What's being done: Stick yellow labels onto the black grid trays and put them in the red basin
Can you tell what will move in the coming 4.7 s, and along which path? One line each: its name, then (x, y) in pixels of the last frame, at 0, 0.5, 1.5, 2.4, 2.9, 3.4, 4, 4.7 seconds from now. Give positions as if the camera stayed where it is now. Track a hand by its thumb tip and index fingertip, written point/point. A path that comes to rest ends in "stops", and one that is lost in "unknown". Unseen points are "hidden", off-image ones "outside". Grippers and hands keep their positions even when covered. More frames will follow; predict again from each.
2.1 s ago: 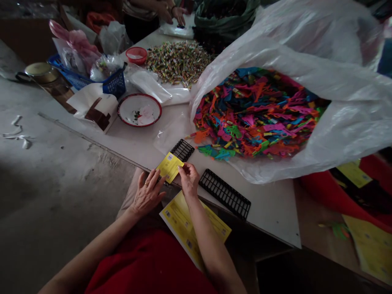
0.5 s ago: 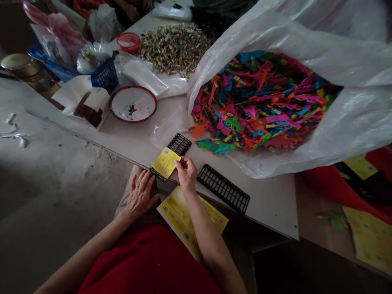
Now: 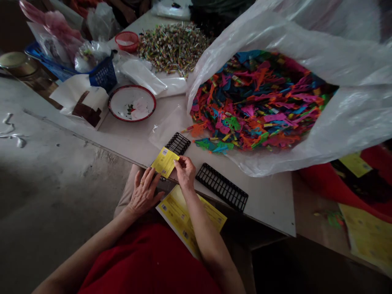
left hand: (163, 190)/(160, 173) (165, 191)/(164, 172) (163, 189)/(167, 173) (156, 186)/(160, 173) (152, 183)/(164, 170) (153, 184)/(167, 172) stops
right hand: (175, 159)/(177, 158) (176, 159)/(178, 158) (180, 157)/(183, 157) (181, 157)/(182, 156) (179, 157)/(181, 156) (179, 157)/(180, 156) (183, 156)/(182, 152) (166, 159)/(164, 147)

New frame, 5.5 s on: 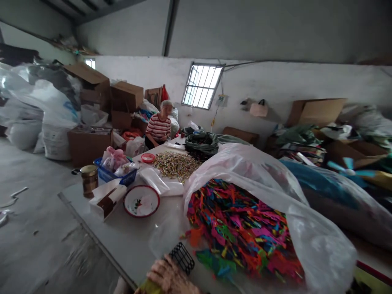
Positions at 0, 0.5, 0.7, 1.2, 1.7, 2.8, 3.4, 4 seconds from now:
black grid tray: (170, 271) (167, 276) (163, 274) outside hidden hidden hidden hidden
yellow label: (153, 287) (150, 284) (142, 272) outside hidden hidden hidden hidden
right hand: (156, 287)/(145, 267) outside/(144, 262) (149, 281)/(143, 252) outside outside outside outside outside

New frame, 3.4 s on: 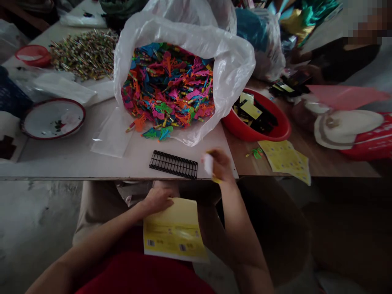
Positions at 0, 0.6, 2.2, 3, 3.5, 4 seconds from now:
yellow label: (211, 166) (166, 161) (165, 152) (163, 161) stops
left hand: (169, 200)/(170, 199) (149, 178)/(153, 174) (151, 177)/(157, 167) (166, 164)/(168, 153) (165, 172)/(168, 152) (167, 174)/(169, 155)
right hand: (207, 156)/(204, 154) (163, 154)/(162, 154) (163, 148)/(160, 140) unknown

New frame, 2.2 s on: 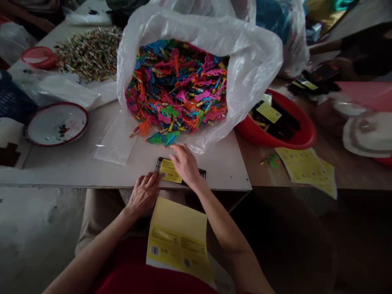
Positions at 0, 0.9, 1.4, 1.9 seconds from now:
yellow label: (171, 171) (169, 186) stops
left hand: (155, 188)/(162, 177) (172, 172)/(174, 160) (171, 183)/(174, 162) (173, 185)/(175, 164)

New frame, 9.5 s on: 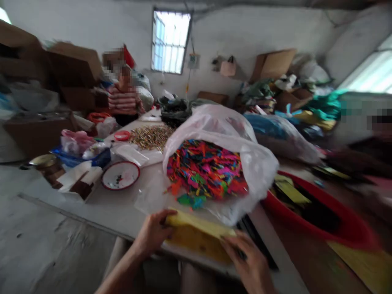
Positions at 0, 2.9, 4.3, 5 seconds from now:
yellow label: hidden (184, 292) (165, 227) (165, 226)
yellow label sheet: (199, 235) outside outside outside
left hand: (170, 228)/(176, 212) (183, 265)/(180, 277) (152, 258)/(156, 255) (145, 248)/(151, 235)
right hand: (222, 237)/(220, 236) (187, 288)/(183, 285) (160, 215)/(159, 217) (160, 214)/(158, 216)

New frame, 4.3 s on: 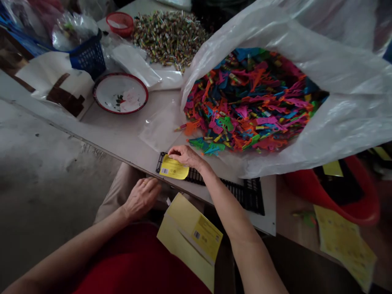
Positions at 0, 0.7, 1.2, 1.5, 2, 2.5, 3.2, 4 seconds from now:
black grid tray: (183, 169) (183, 169) (183, 169) (183, 169) (183, 169) (183, 169) (213, 182) hidden
yellow label: (174, 167) (174, 166) (173, 167) (174, 167) (174, 160) (173, 164) (212, 180) hidden
yellow label sheet: (190, 238) (190, 238) (190, 238) (190, 238) (190, 238) (190, 238) (190, 238) (185, 247)
left hand: (158, 190)/(162, 187) (151, 179)/(158, 170) (156, 178)/(162, 167) (161, 181)/(165, 168) (157, 183)/(165, 171) (160, 177)/(164, 168) (157, 175)/(164, 161) (192, 216)/(192, 214)
right hand: (170, 156)/(168, 157) (170, 155)/(168, 156) (170, 155)/(167, 156) (169, 155)/(166, 156) (163, 161)/(161, 151) (177, 173)/(182, 156) (213, 203)/(231, 181) (201, 226)/(200, 216)

